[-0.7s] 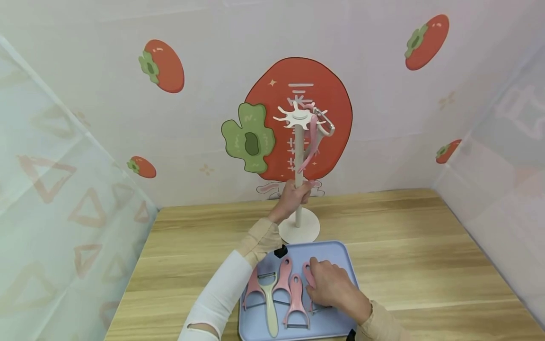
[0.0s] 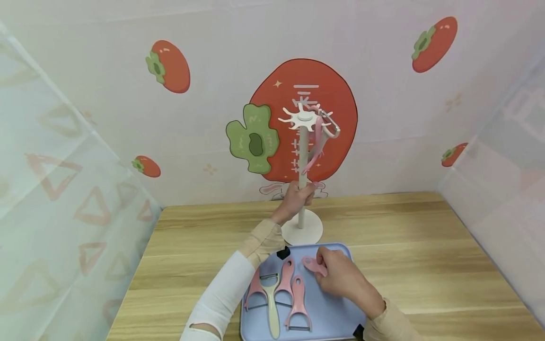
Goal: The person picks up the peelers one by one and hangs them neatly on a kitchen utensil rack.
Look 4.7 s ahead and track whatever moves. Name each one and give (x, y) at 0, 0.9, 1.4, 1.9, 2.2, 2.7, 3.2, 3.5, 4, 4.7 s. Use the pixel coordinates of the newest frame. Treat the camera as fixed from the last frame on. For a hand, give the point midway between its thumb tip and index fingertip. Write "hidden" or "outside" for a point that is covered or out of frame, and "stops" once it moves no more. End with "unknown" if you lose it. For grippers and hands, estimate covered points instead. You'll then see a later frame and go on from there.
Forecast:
pink peeler: (322, 271) (327, 232) (332, 204) (323, 176) (319, 166) (315, 155) (311, 152) stops
left hand: (308, 192) (308, 192) (308, 193) (310, 192) (311, 188) (309, 190) (314, 176) (313, 176) (308, 193) (309, 191)
right hand: (314, 271) (321, 230) (326, 205) (319, 181) (316, 169) (311, 154) (308, 153) (308, 154) (308, 160) (314, 171)

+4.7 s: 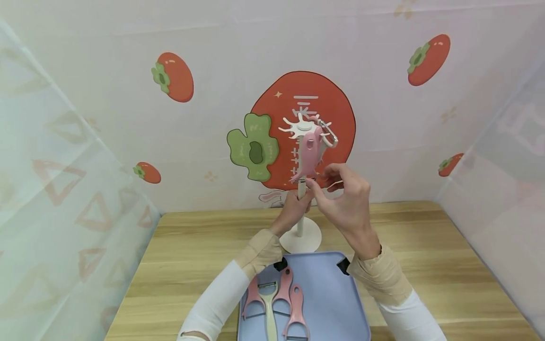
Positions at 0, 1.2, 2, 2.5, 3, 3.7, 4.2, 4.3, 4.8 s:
pink peeler: (253, 296) (253, 296) (253, 296) (256, 285) (258, 282) (258, 279) (261, 275) (262, 274) (273, 253)
left hand: (308, 198) (283, 215) (258, 255) (251, 276) (251, 284) (249, 281) (252, 276) (254, 275) (265, 255)
right hand: (313, 178) (297, 193) (290, 198) stops

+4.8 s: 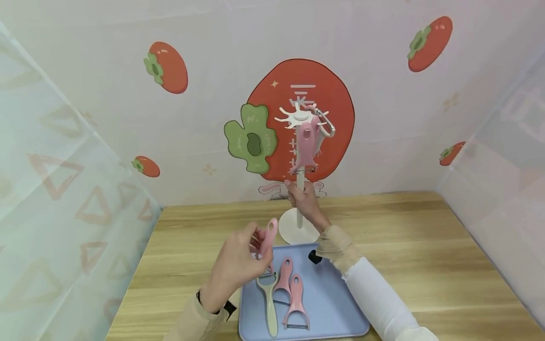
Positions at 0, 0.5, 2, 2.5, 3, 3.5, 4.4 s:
pink peeler: (267, 245) (268, 209) (281, 152) (285, 149) stops
left hand: (263, 247) (265, 214) (277, 151) (280, 150) (282, 149) (277, 151) (275, 195)

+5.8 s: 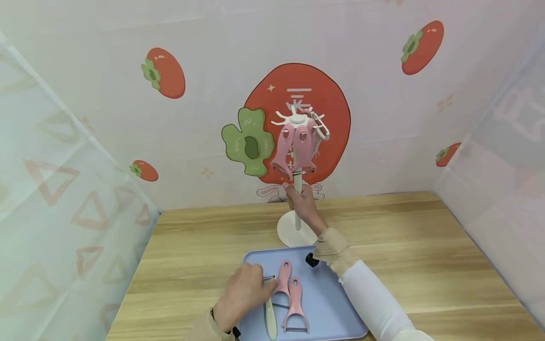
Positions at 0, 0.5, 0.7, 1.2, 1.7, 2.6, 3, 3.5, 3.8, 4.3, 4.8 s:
cream peeler: (269, 307) (269, 306) (267, 305) (257, 305) (253, 298) (247, 242) (244, 219) (244, 204) (246, 194) (253, 163) (259, 143)
left hand: (266, 289) (264, 298) (261, 297) (254, 300) (250, 298) (246, 244) (242, 221) (242, 205) (245, 195) (251, 163) (258, 144)

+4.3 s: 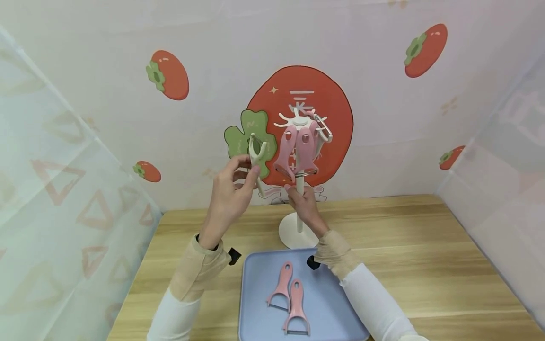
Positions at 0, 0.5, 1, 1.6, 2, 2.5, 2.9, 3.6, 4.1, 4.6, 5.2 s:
cream peeler: (255, 165) (262, 145) (270, 147) (272, 147) stops
left hand: (254, 165) (260, 145) (268, 145) (270, 145) (272, 146) (273, 147) (272, 148) (256, 180) (269, 222) (278, 262) (278, 280)

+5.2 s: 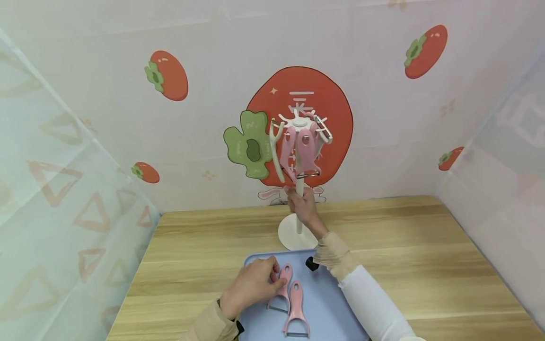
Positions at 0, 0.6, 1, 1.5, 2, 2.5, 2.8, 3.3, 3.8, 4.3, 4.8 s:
pink peeler: (283, 287) (284, 284) (282, 284) (281, 284) (277, 276) (271, 255) (267, 237) (263, 205) (260, 162) (263, 142) (268, 135)
left hand: (278, 282) (281, 284) (278, 285) (277, 289) (274, 280) (275, 251) (267, 234) (259, 200) (258, 159) (260, 143) (264, 136)

